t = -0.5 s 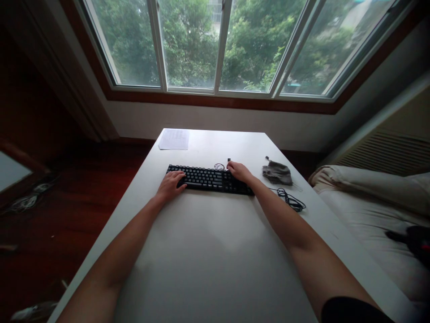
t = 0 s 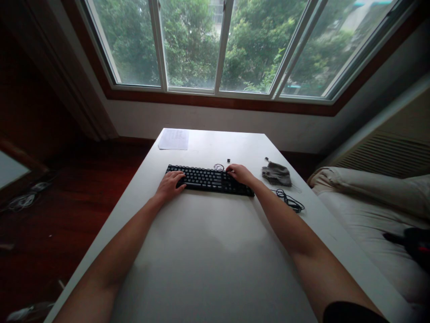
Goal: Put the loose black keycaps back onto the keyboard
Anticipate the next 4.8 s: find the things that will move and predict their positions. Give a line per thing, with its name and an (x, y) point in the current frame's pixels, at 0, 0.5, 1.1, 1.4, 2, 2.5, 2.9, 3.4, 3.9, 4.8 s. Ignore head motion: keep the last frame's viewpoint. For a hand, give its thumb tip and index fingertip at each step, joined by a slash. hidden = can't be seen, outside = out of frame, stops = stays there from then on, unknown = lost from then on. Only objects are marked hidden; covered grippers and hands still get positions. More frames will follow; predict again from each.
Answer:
black keycap: (228, 161) (228, 161) (228, 161) (228, 161) (228, 161) (229, 161) (230, 161) (236, 167) (232, 171) hidden
right hand: (230, 173)/(227, 171) (230, 173)/(228, 171) (231, 167)/(229, 168) (227, 167)/(230, 170) (229, 165)/(231, 168) (229, 163)/(230, 159) (231, 163)/(231, 160) (237, 167)/(237, 166) (233, 173)/(232, 171) (231, 167)/(234, 170)

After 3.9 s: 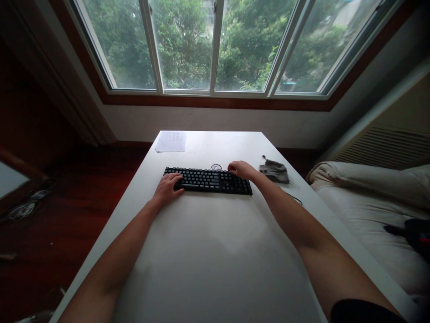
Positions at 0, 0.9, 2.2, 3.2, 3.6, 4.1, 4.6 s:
black keyboard: (207, 180) (207, 180) (207, 180) (215, 181) (228, 182) (245, 183) (247, 173)
grey cloth: (274, 171) (274, 171) (274, 171) (259, 162) (264, 161) stops
left hand: (183, 189)/(184, 177) (183, 189)/(184, 178) (173, 178)/(170, 172) (181, 189)/(178, 174) (194, 193)/(193, 176) (211, 188)/(209, 176) (218, 183)/(217, 169)
right hand: (231, 172)/(230, 171) (228, 167)/(232, 169) (253, 179)/(251, 177) (262, 168)/(263, 164) (269, 183)/(271, 181) (292, 183)/(292, 183) (284, 177)/(290, 174)

